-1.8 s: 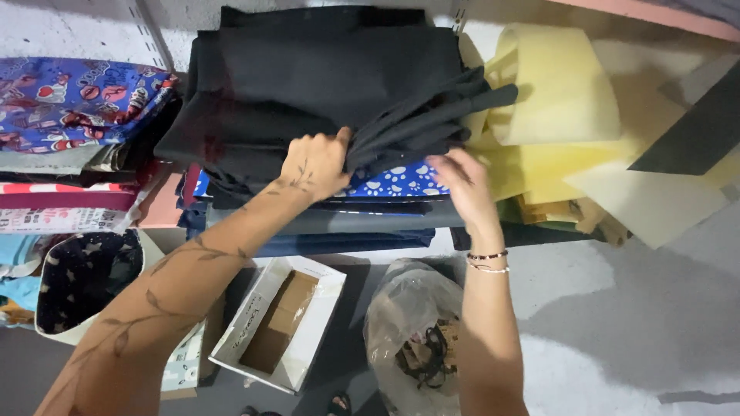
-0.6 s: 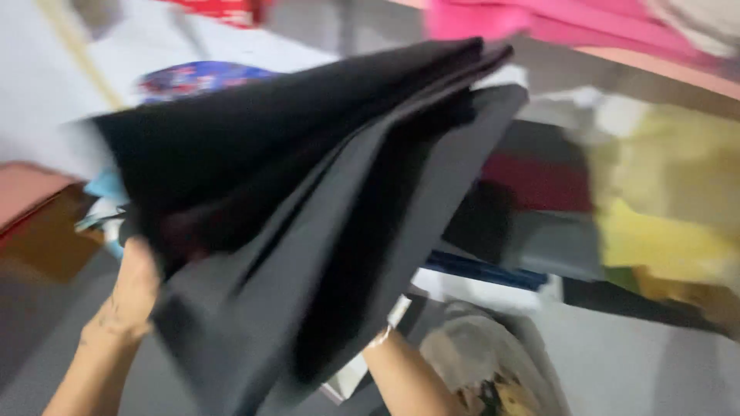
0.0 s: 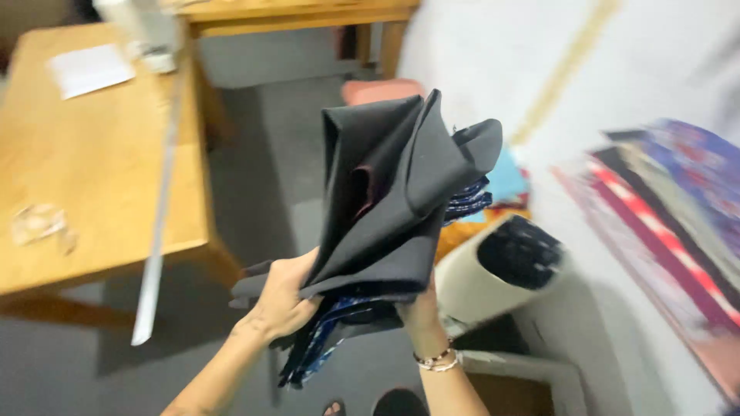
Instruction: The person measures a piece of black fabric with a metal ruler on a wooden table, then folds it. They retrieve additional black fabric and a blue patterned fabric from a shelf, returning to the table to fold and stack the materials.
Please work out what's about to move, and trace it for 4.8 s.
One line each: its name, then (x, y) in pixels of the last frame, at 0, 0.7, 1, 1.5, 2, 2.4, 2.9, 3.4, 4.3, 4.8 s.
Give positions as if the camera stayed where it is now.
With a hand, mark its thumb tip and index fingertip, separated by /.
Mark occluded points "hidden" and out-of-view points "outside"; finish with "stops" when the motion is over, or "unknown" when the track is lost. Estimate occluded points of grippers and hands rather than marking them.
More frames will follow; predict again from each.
blue paw-print fabric: (341, 318) (240, 156) (186, 136) (113, 136) (117, 120) (203, 49) outside (306, 28) (284, 38) (293, 38)
stack of black fabric: (382, 208) (198, 85) outside outside outside stops
left hand: (309, 293)/(334, 268) (201, 139)/(199, 134) (120, 140)/(107, 136) (48, 138)/(38, 154) (115, 151)/(103, 131) (251, 58)/(249, 42) outside outside (145, 34)/(146, 31) (211, 20)/(207, 25)
right hand: (396, 281)/(401, 260) (244, 133)/(243, 128) (178, 106)/(174, 110) (80, 81)/(95, 101) (136, 81)/(143, 81) (265, 11)/(257, 23) outside outside outside outside

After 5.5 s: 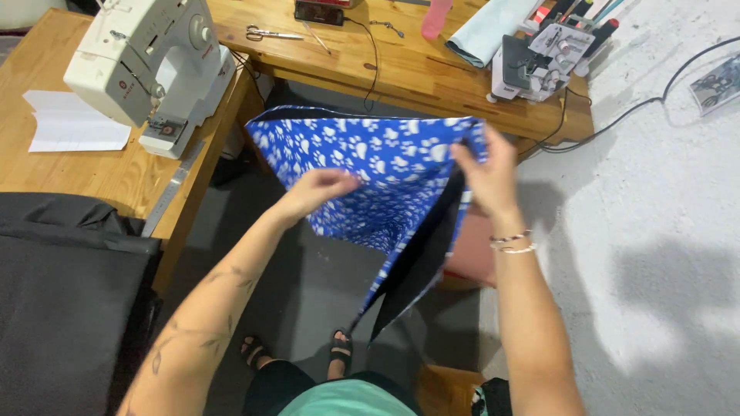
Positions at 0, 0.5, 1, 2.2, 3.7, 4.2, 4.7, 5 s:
blue paw-print fabric: (370, 185) (404, 182) (374, 168) (365, 205) (370, 220) (346, 209) (366, 207) (371, 198)
left hand: (363, 178)/(362, 177) (262, 161)/(266, 170) (299, 95)/(299, 115) (269, 203)/(272, 198) (347, 160)/(347, 155) (290, 152)/(289, 158) (250, 222)/(251, 211) (284, 229)/(300, 183)
right hand: (447, 145)/(456, 129) (569, 133)/(593, 120) (537, 183)/(561, 167) (443, 106)/(455, 114) (358, 150)/(355, 144) (433, 201)/(438, 203) (399, 137)/(400, 137) (397, 135)/(402, 132)

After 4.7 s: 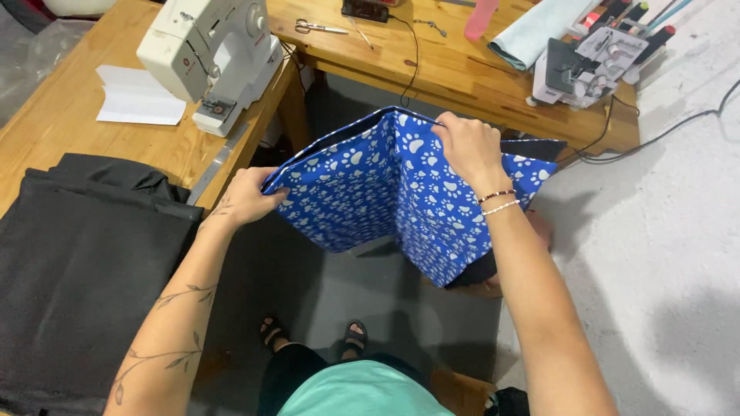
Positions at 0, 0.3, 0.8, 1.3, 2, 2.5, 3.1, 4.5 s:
blue paw-print fabric: (399, 191) (406, 179) (398, 217) (399, 191) (345, 196) (316, 201) (169, 259) (86, 102)
left hand: (289, 193)/(291, 184) (321, 200)/(341, 157) (427, 201)/(437, 190) (329, 233)/(323, 204) (289, 181)/(308, 169) (275, 215)/(300, 223) (111, 339)/(111, 321) outside
right hand: (438, 125)/(439, 126) (437, 121)/(442, 119) (388, 175)/(396, 136) (488, 111)/(468, 107) (487, 254)/(469, 212) (351, 204)/(336, 159) (119, 179)/(116, 184) (123, 74)/(171, 88)

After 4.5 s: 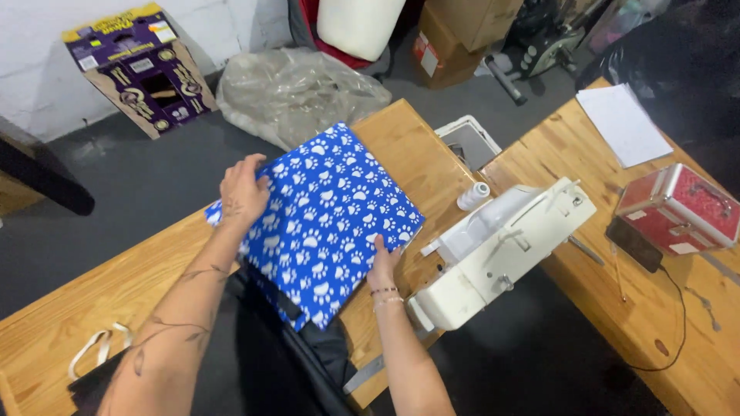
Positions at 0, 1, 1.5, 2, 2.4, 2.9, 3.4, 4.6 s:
blue paw-print fabric: (321, 220) (400, 175) stops
flat black fabric square: hidden outside outside outside outside (301, 214) (339, 203) (288, 262)
left hand: (265, 179)/(263, 159) outside outside outside outside (118, 363)/(104, 325) (241, 385)/(235, 369) outside
right hand: (374, 226)/(399, 242) (279, 364)/(288, 347) (298, 415)/(326, 386) outside/(330, 413) outside/(321, 375) (347, 265)/(356, 247) (357, 251)/(371, 238) outside/(286, 388)

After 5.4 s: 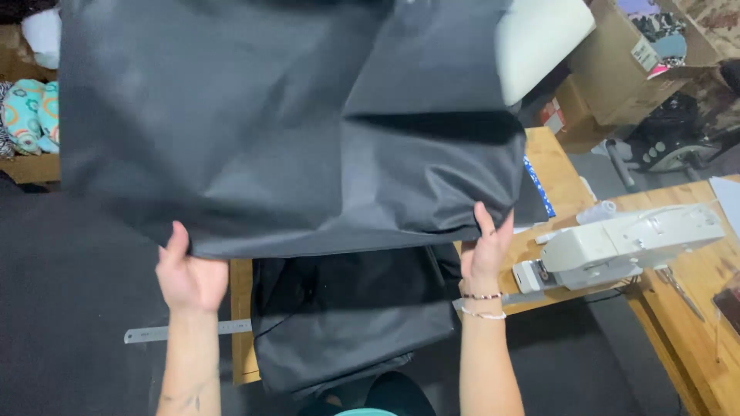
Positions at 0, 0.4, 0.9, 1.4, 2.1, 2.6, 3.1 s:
large black fabric piece: (295, 127) (332, 216) (338, 232) (350, 228) (399, 229) (422, 211) (424, 219)
left hand: (177, 215)/(184, 194) (230, 306)/(224, 295) (231, 308)/(223, 301) (262, 245)/(241, 235) (444, 336)/(447, 302) (385, 228)/(395, 208) (351, 252)/(326, 207)
right hand: (482, 201)/(506, 187) (458, 273)/(470, 269) (456, 282)/(462, 275) (439, 259)/(452, 248) (448, 231)/(449, 228) (474, 227)/(478, 206) (500, 215)/(506, 200)

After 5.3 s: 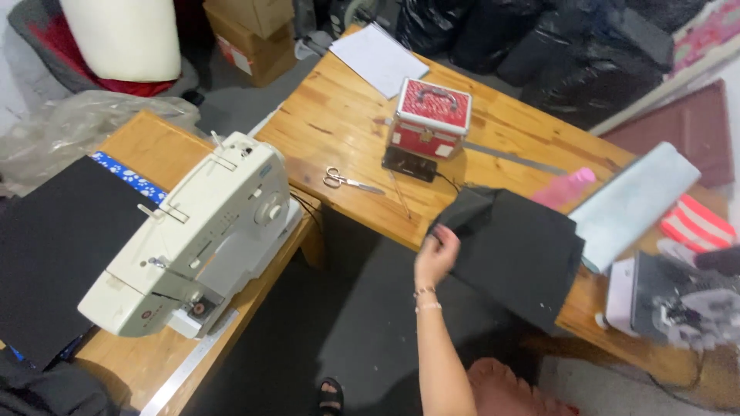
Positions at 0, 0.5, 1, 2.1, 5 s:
right hand: (433, 240)/(443, 230) (383, 170)/(393, 158) (340, 233)/(345, 221) outside/(41, 413) outside

